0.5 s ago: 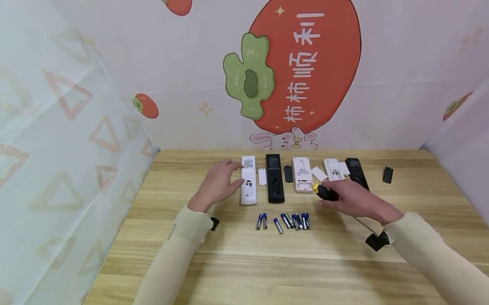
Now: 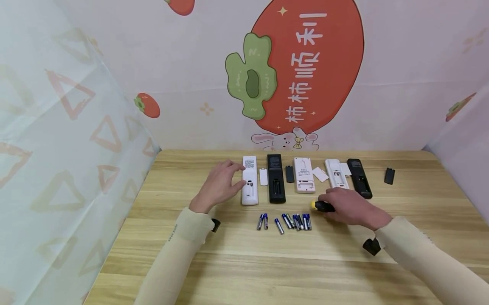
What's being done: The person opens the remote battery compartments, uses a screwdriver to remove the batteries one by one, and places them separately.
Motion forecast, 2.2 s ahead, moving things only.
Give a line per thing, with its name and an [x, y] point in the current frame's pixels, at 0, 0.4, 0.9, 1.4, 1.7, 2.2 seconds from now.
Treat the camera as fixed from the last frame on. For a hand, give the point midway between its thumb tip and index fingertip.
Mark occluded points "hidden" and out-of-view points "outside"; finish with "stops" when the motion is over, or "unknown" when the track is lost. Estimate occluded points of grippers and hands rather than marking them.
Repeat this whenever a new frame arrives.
right hand: [319, 212] [320, 210] [320, 210] [323, 208] [323, 208] [327, 193]

